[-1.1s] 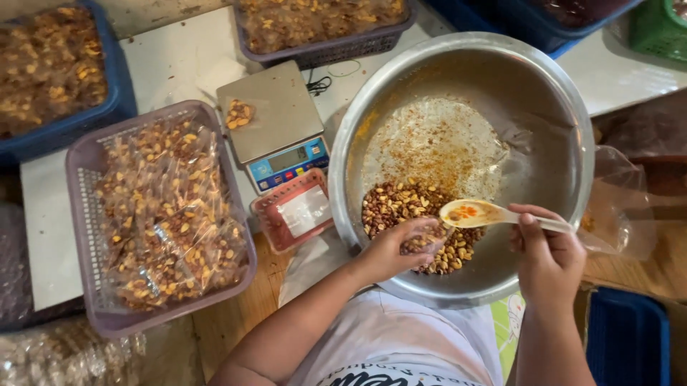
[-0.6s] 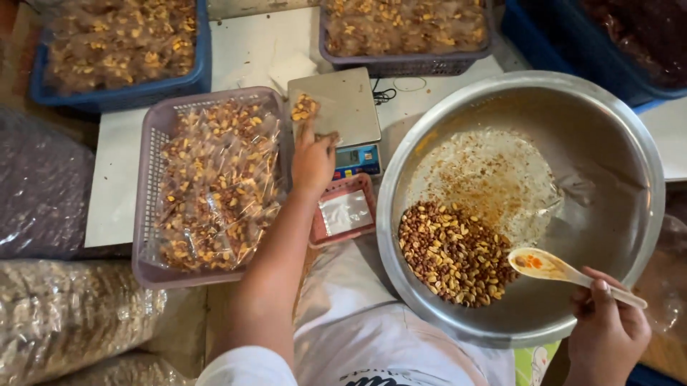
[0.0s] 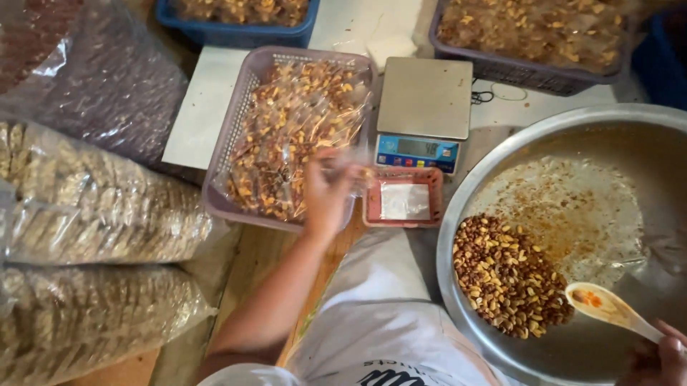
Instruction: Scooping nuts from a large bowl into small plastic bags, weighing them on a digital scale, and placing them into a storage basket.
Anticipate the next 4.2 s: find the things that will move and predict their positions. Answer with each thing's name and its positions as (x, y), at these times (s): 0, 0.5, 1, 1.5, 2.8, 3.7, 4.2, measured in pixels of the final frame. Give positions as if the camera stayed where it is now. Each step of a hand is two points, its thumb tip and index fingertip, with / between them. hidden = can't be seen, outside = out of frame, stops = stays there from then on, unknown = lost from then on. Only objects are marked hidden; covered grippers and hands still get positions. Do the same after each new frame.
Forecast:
white plastic spoon: (623, 314) (617, 320) (544, 308) (551, 287) (527, 282) (549, 278) (624, 279)
small clear bag of nuts: hidden hidden (416, 199) (481, 233) (436, 114) stops
small clear plastic bag: hidden hidden hidden hidden hidden (460, 200) (524, 266)
left hand: (356, 167)/(341, 153) (381, 192)/(384, 185) (418, 207)/(415, 192) (498, 241)/(497, 236) (451, 160)/(448, 142) (458, 174)/(468, 195) (526, 278)/(520, 275)
right hand: (673, 339)/(657, 325) (656, 340)/(649, 327) (549, 313)/(545, 312) (578, 291)/(564, 289) (553, 289)/(541, 282) (579, 285)/(567, 277) (657, 299)/(637, 285)

